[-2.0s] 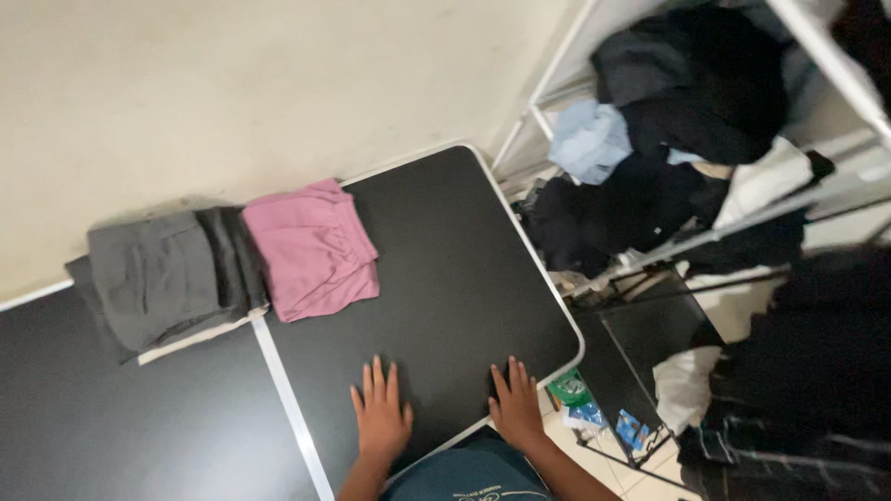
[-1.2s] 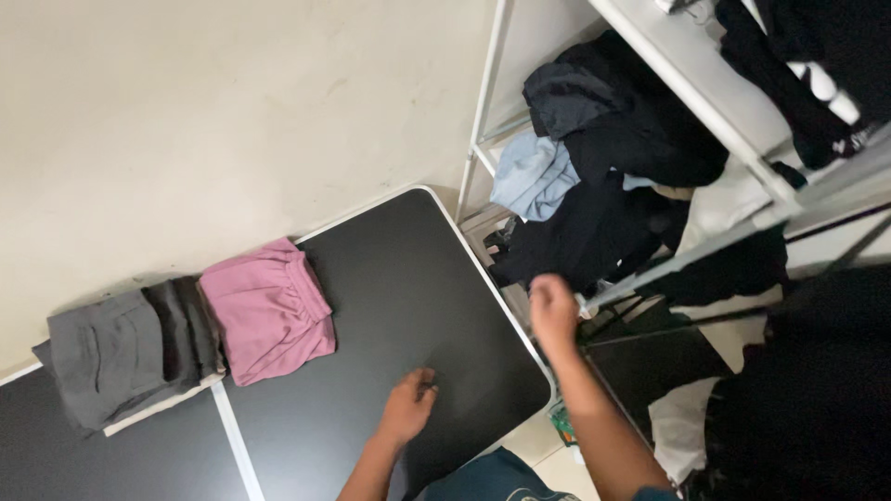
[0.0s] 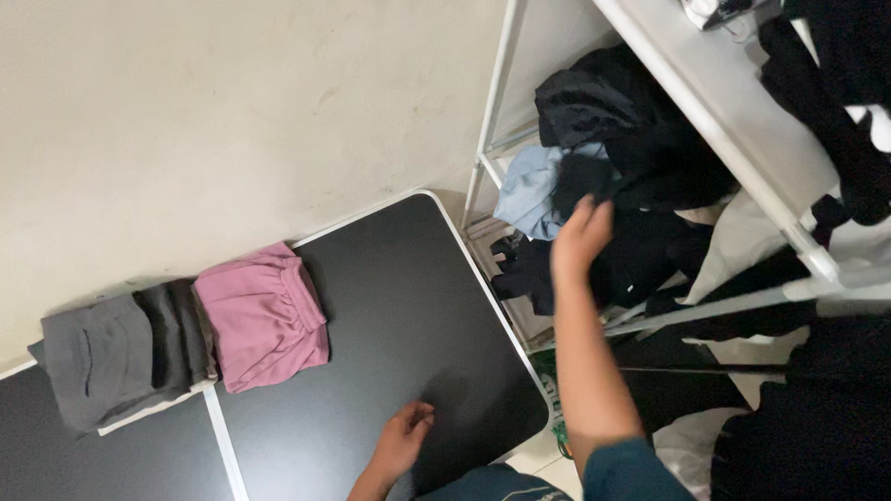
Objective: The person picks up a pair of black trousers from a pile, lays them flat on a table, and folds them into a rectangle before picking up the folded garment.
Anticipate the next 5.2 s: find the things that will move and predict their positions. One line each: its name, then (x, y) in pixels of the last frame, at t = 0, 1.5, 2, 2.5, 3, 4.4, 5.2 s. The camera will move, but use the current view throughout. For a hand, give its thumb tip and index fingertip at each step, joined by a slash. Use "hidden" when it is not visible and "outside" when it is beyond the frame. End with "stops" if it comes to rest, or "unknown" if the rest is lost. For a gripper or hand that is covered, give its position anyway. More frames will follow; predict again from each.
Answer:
black trousers: (626, 135) (331, 430) (302, 472) (314, 437) (297, 464) outside (317, 500)
left hand: (427, 419)/(429, 413) (281, 473)/(277, 453) (251, 480)/(296, 455) (235, 498)/(228, 488) (341, 420)/(338, 412) (343, 463)/(326, 434) (332, 460)/(313, 429)
right hand: (588, 198)/(586, 204) (435, 370)/(422, 374) (342, 487)/(352, 443) (426, 336)/(417, 339) (355, 408)/(358, 412) (417, 411)/(402, 410) (389, 386)/(371, 372)

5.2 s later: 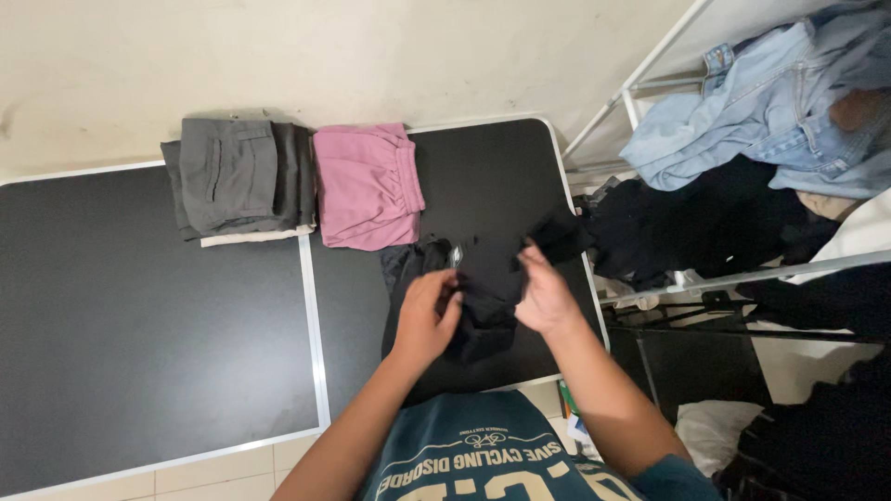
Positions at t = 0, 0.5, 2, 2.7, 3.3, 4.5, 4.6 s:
black trousers: (480, 295) (470, 305) (460, 287) (443, 303) (450, 304) (445, 304) (443, 301)
left hand: (456, 296)/(448, 265) (436, 302)/(432, 289) (462, 307)/(443, 288) (419, 289)/(421, 294) (429, 302)/(414, 307) (418, 267)/(411, 289) (406, 259)/(405, 284)
right hand: (518, 254)/(504, 238) (510, 295)/(502, 275) (490, 258)/(478, 250) (455, 306)/(456, 294) (485, 278)/(473, 279) (451, 318)/(452, 308) (454, 333)/(455, 323)

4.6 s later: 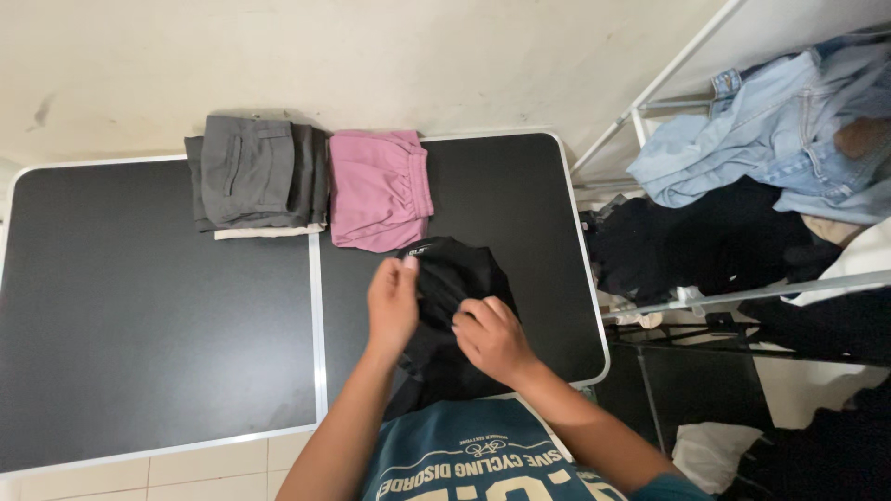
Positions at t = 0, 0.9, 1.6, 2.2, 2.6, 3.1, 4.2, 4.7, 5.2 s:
left hand: (411, 257)/(408, 281) (428, 312)/(418, 300) (420, 279)/(436, 272) (435, 301)/(449, 298) (430, 281)/(418, 278) (450, 291)/(448, 289) (436, 297)/(440, 292) (422, 310)/(431, 283) (455, 317)/(426, 265)
right hand: (455, 330)/(456, 321) (521, 250)/(505, 254) (496, 262)/(494, 265) (460, 321)/(457, 303) (494, 277)/(486, 282) (492, 265)/(479, 267) (438, 317)/(456, 282) (473, 277)/(471, 275) (479, 300)/(461, 276)

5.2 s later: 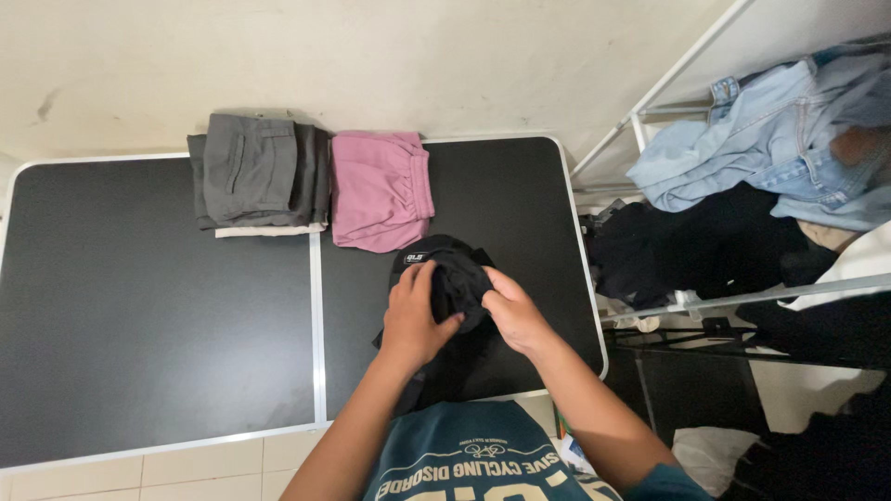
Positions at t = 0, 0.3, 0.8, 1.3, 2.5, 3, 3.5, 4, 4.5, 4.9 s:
black trousers: (455, 299) (459, 306) (450, 304) (457, 304) (467, 311) (458, 307) (447, 309) (436, 312) (435, 312) (450, 317)
left hand: (458, 318)/(430, 265) (444, 304)/(442, 292) (420, 285)/(419, 294) (433, 299)/(417, 279) (468, 294)/(458, 284) (408, 272)/(427, 271) (404, 274)/(416, 271) (361, 287)/(367, 287) (336, 330)/(303, 311) (391, 316)/(376, 314)
right hand: (482, 301)/(464, 277) (477, 282)/(472, 273) (474, 287)/(478, 283) (512, 257)/(496, 261) (487, 279)/(508, 247) (493, 308)/(503, 300) (479, 294)/(482, 291) (450, 350)/(450, 326) (514, 331)/(533, 325) (524, 302)/(523, 308)

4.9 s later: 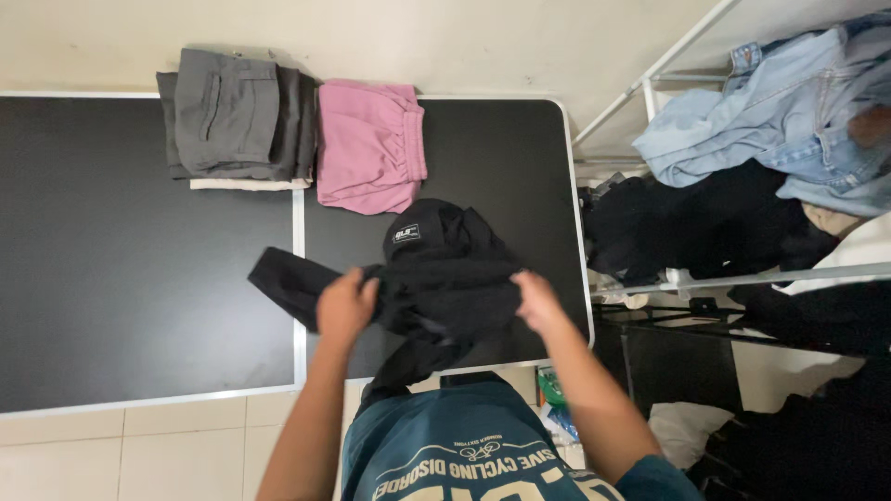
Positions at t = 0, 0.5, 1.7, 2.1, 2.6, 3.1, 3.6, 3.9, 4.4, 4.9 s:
black trousers: (439, 285) (450, 253) (451, 263) (436, 246) (441, 253) (448, 295) (447, 288) (444, 284) (437, 288) (458, 300)
left hand: (376, 281)/(362, 278) (362, 274)/(356, 264) (346, 260)/(364, 239) (408, 263)/(426, 265) (438, 275)/(435, 275) (460, 257)/(446, 269) (409, 227)/(394, 209) (427, 252)/(428, 245) (416, 235)/(435, 235) (468, 266)/(465, 257)
right hand: (516, 274)/(515, 280) (504, 278)/(540, 257) (579, 231)/(570, 214) (507, 208)/(536, 155) (488, 272)/(475, 253) (494, 247)/(515, 234) (505, 260)/(508, 255) (522, 253)/(513, 235) (461, 292)/(475, 275) (524, 257)/(507, 268)

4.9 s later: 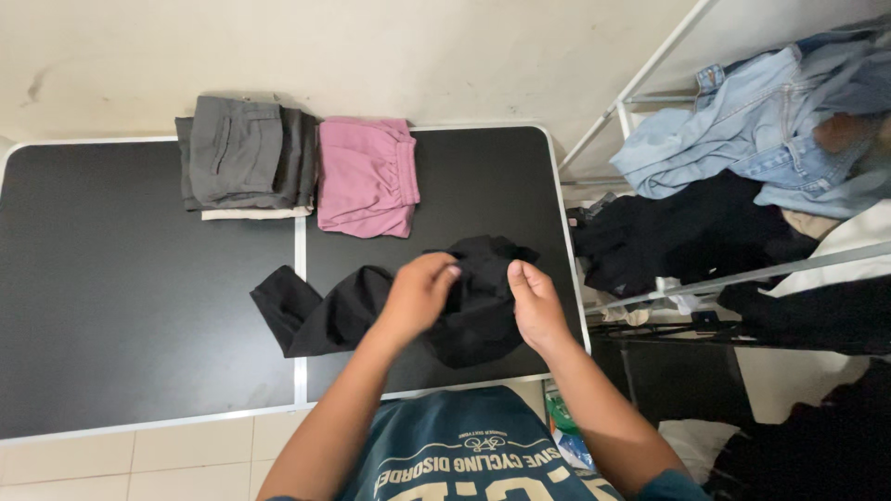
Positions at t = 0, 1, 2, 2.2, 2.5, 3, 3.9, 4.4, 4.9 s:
black trousers: (452, 309) (448, 309) (414, 300) (414, 296) (398, 295) (408, 301) (441, 295) (446, 305) (432, 299)
left hand: (459, 274)/(456, 267) (424, 254)/(435, 252) (415, 291)/(413, 282) (398, 294)/(395, 287) (392, 302)/(388, 298) (368, 289)/(369, 264) (455, 301)/(448, 279) (440, 264)/(427, 290) (445, 285)/(427, 300)
right hand: (513, 266)/(498, 279) (494, 311)/(500, 307) (457, 292)/(464, 292) (453, 314)/(459, 306) (434, 299)/(428, 288) (476, 270)/(469, 277) (478, 263)/(464, 260) (493, 269)/(493, 271) (445, 314)/(452, 299)

